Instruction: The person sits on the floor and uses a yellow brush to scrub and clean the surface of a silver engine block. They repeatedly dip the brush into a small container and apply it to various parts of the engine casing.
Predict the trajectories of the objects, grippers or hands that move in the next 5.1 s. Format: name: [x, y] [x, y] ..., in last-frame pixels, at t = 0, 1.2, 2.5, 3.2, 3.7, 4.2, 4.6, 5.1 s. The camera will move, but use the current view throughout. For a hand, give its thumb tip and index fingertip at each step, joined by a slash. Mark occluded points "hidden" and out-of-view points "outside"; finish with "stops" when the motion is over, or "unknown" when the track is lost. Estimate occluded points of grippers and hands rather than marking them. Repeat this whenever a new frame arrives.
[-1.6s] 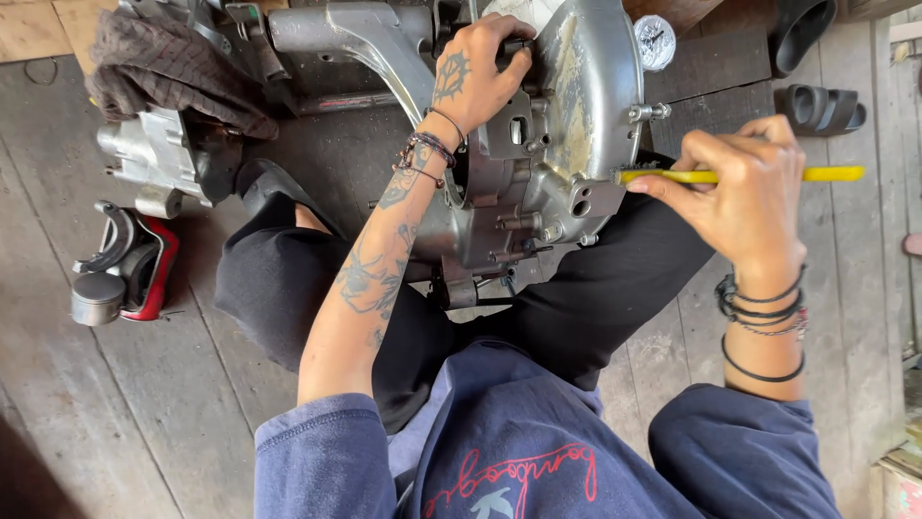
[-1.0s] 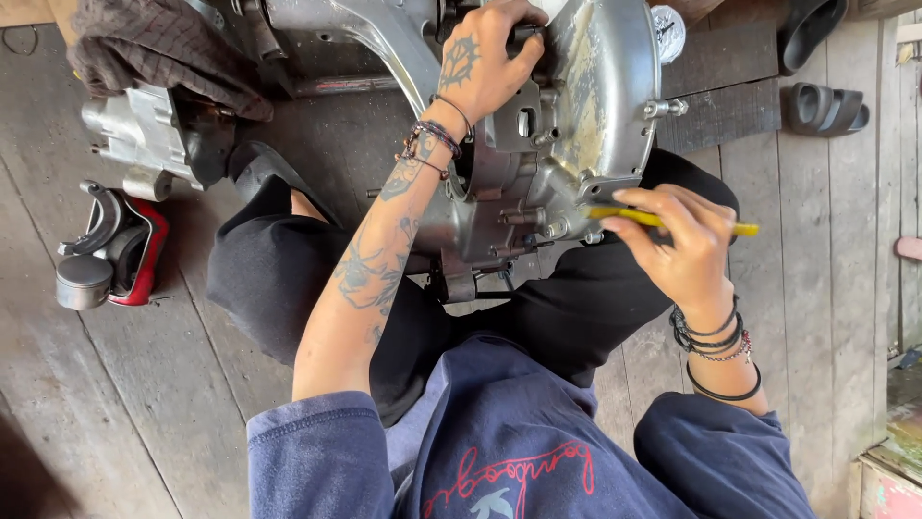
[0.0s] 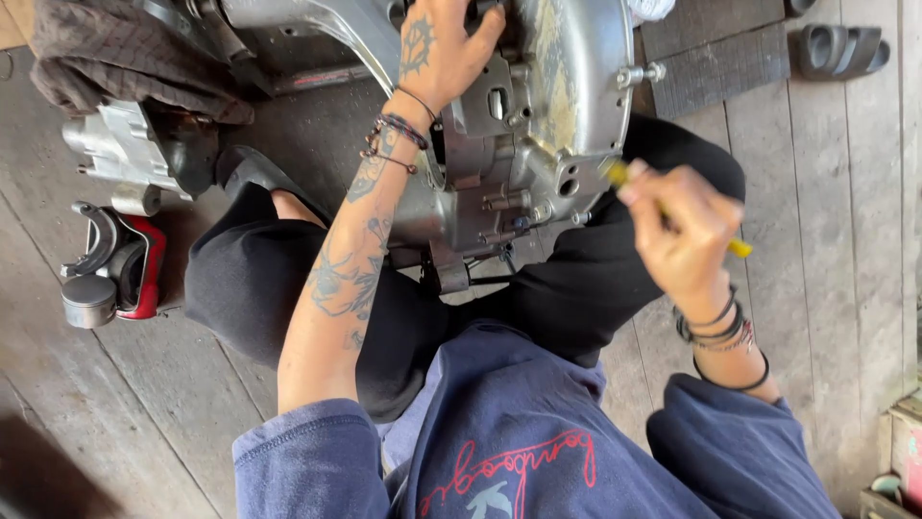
yellow-handled brush: [677, 211] [656, 223] [675, 197] [649, 214] [654, 204] [664, 203] [638, 222] [641, 226]
right hand: [627, 177]/[632, 189] [619, 188]/[618, 205] [642, 166]/[648, 173] [595, 186]/[601, 188] [599, 176]/[606, 180] [618, 173]/[623, 173] [584, 196]/[591, 196] [590, 202]/[597, 202]

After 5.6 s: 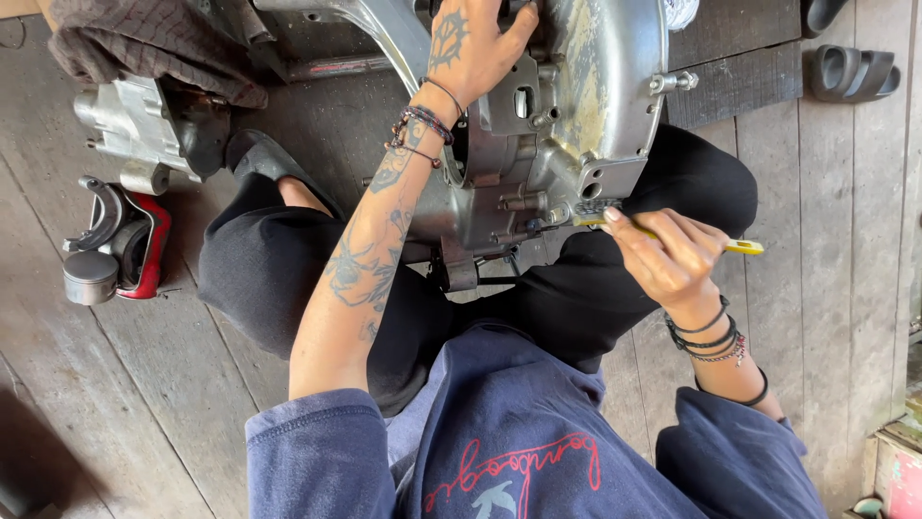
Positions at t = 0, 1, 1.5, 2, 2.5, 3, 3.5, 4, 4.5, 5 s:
yellow-handled brush: [667, 232] [737, 177] [671, 70] [599, 75] [588, 68] [595, 66] [633, 38] [624, 61] [666, 50] [682, 42]
left hand: [527, 11]/outside [528, 12]/[517, 1] [533, 3]/[522, 4] [537, 0]/[521, 4] [541, 5]/[524, 0] [540, 1]/outside outside outside outside outside
right hand: [615, 204]/[621, 224] [650, 157]/[665, 165] [597, 149]/[618, 137] [548, 151]/[551, 136] [556, 144]/[554, 129] [568, 151]/[560, 139] [627, 58]/[626, 54] [572, 104]/[583, 92] [632, 77]/[611, 51] [590, 76]/[600, 67]

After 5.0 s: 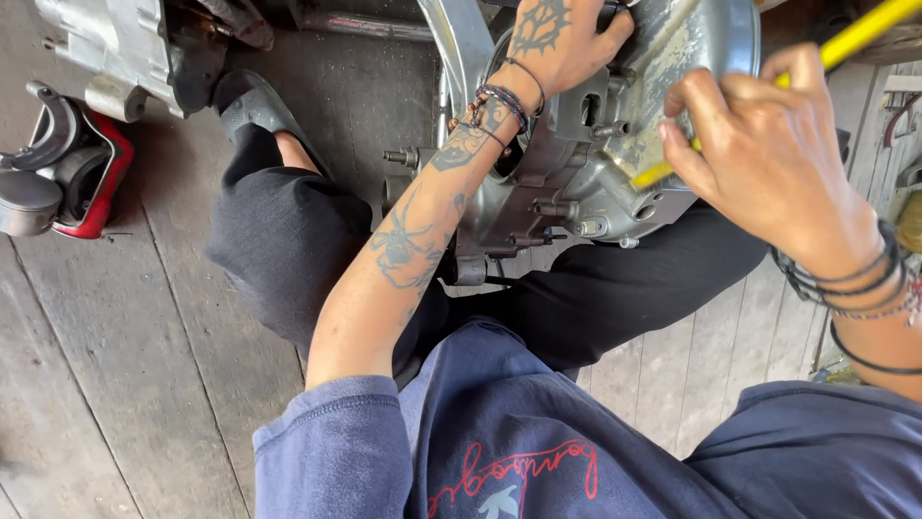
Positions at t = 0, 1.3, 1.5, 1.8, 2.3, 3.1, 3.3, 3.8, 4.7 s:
yellow-handled brush: [775, 89] [785, 149] [790, 156] [784, 145] [765, 113] [783, 94] [756, 92] [781, 138] [784, 90]
right hand: [673, 103]/[687, 96] [705, 167]/[696, 156] [724, 175]/[710, 170] [678, 166]/[653, 140] [658, 149]/[674, 150] [675, 167]/[683, 157] [661, 173]/[671, 164] [731, 154]/[705, 137] [683, 147]/[699, 154]

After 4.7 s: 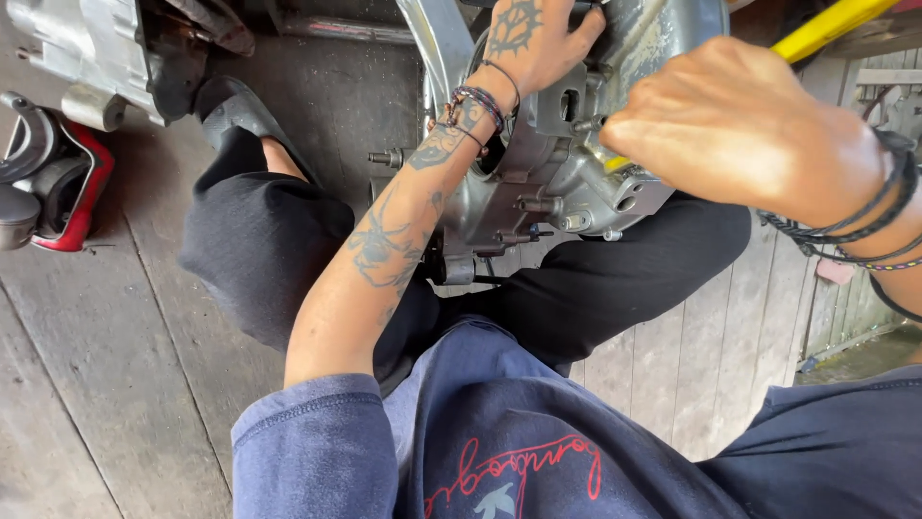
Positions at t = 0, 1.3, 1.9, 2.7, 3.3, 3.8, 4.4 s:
yellow-handled brush: [752, 75] [783, 154] [747, 243] [758, 231] outside outside outside
left hand: [595, 14]/[575, 6] [588, 12]/[572, 6] [578, 12]/[557, 18] [583, 16]/outside outside outside outside
right hand: [659, 136]/[675, 142] [674, 157]/[684, 166] [700, 218]/[712, 204] [761, 220]/[770, 238] outside outside outside

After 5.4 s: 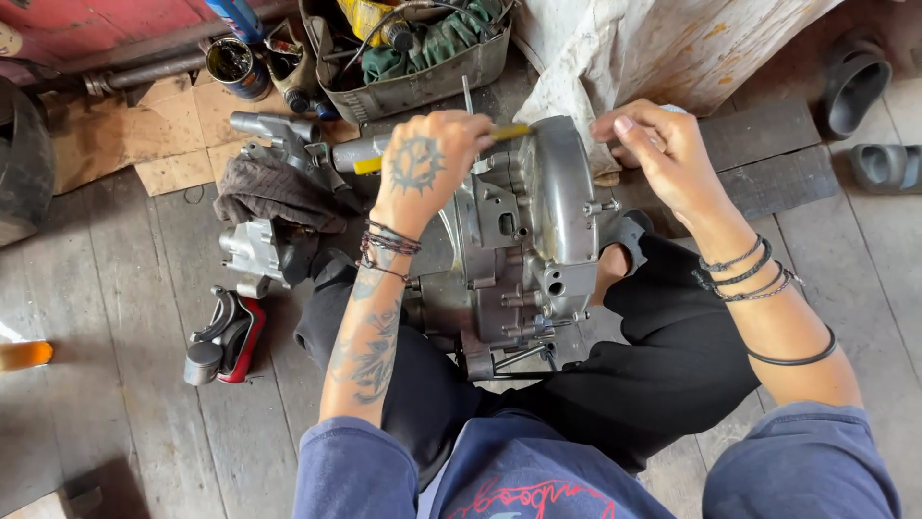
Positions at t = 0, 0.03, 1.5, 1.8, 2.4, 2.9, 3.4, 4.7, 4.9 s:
yellow-handled brush: [444, 148] [438, 144] [665, 120] [661, 122] [655, 127] [651, 145] [650, 98] [632, 94] [621, 119]
left hand: [484, 138]/[489, 134] [486, 132]/[490, 120] [428, 111]/[475, 64] [430, 135]/[454, 105] [438, 137]/[444, 109] [495, 134]/[502, 116] [526, 165]/[534, 121] [527, 189]/[519, 148] [535, 235]/[511, 139]
right hand: [617, 119]/[597, 130] [618, 120]/[602, 127] [655, 87]/[679, 114] [656, 89]/[672, 112] [649, 97]/[669, 120] [647, 120]/[658, 134] [632, 65]/[659, 93] [606, 92]/[629, 97] [597, 116]/[620, 115]

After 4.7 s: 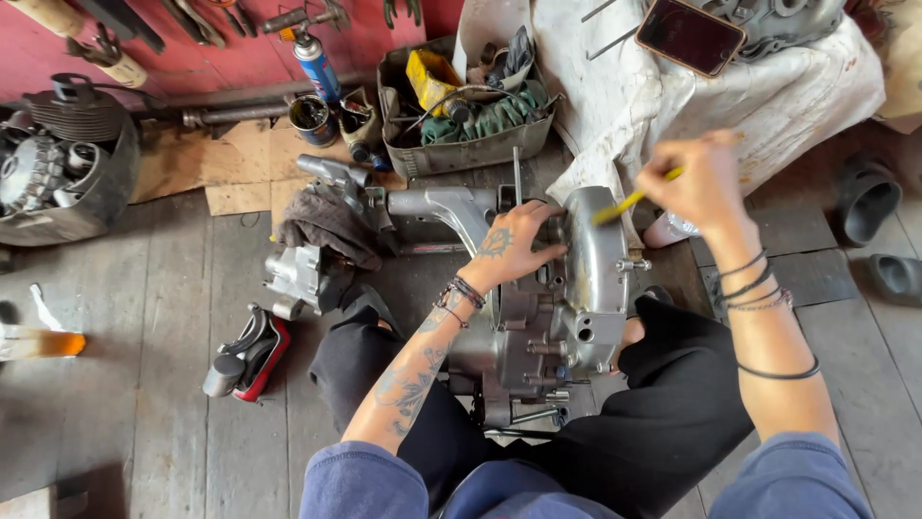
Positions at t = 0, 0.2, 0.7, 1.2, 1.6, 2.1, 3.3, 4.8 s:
yellow-handled brush: [663, 179] [652, 198] [667, 186] [677, 182] [650, 202] [664, 178] [663, 195] [667, 186]
left hand: [563, 249]/[559, 214] [568, 290]/[553, 205] [560, 287]/[553, 245] [551, 281]/[551, 264] [556, 278]/[550, 268] [561, 278]/[550, 268] [556, 278]/[550, 262] [559, 235]/[593, 200]
right hand: [640, 175]/[660, 181] [631, 194]/[652, 195] [649, 180]/[669, 186] [668, 162]/[680, 182] [633, 192]/[652, 200] [648, 168]/[665, 177] [642, 183]/[662, 194] [667, 174]/[666, 178]

